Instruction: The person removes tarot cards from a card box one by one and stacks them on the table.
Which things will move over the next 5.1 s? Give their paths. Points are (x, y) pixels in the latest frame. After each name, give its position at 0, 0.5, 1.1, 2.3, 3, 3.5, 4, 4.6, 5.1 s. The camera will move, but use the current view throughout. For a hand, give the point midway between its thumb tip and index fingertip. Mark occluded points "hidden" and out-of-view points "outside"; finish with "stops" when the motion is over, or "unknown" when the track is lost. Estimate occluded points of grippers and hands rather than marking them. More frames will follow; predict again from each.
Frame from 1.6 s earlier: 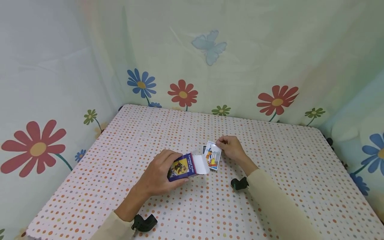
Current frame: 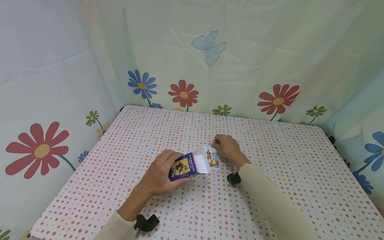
right hand: (223, 145) (222, 145) (223, 142) (213, 147) (207, 165) (207, 170) stops

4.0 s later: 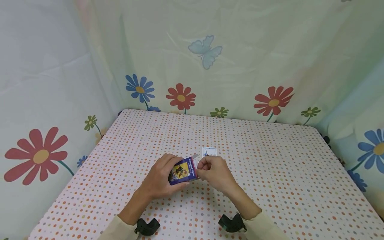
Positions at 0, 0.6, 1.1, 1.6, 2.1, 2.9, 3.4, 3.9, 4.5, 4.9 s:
right hand: (206, 171) (206, 170) (208, 171) (209, 171) (211, 169) (211, 168) (211, 168) (212, 167) (214, 166) (215, 165)

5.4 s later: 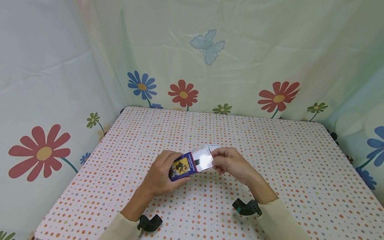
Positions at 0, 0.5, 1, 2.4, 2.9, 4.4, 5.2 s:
tarot card with black-cloaked figure: (202, 160) (202, 159) (203, 158) (209, 156) (216, 155) (212, 155) (212, 156)
right hand: (220, 161) (221, 161) (222, 157) (227, 147) (231, 144) (224, 143) (224, 144)

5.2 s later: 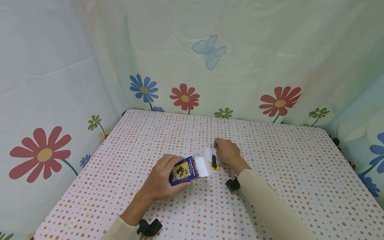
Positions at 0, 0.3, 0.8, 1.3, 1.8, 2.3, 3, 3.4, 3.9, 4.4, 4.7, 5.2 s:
right hand: (225, 148) (225, 148) (221, 153) (217, 157) (215, 148) (216, 149) (219, 149) (224, 144) (225, 143) (213, 151) (209, 154) (204, 159)

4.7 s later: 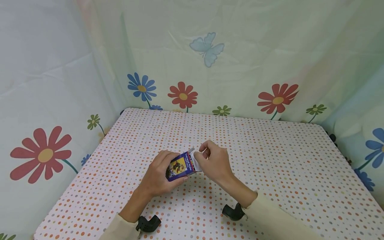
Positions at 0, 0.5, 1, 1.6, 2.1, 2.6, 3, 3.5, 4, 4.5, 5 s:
dark tarot card with yellow pentacles: hidden hidden hidden hidden (193, 161) (194, 163) (195, 161) (200, 159) (205, 154) (209, 151) (209, 153)
right hand: (207, 152) (202, 157) (202, 164) (204, 167) (203, 168) (206, 168) (210, 166) (216, 158) (224, 147) (228, 138) (225, 138)

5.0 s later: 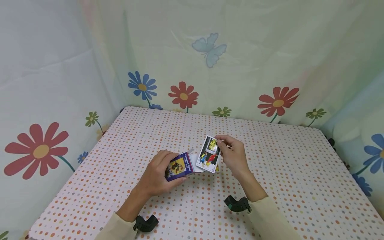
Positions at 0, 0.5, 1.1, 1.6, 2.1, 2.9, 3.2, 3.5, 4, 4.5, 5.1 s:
right hand: (224, 139) (223, 140) (222, 143) (222, 146) (220, 148) (221, 148) (222, 146) (224, 144) (226, 143) (223, 142) (211, 149)

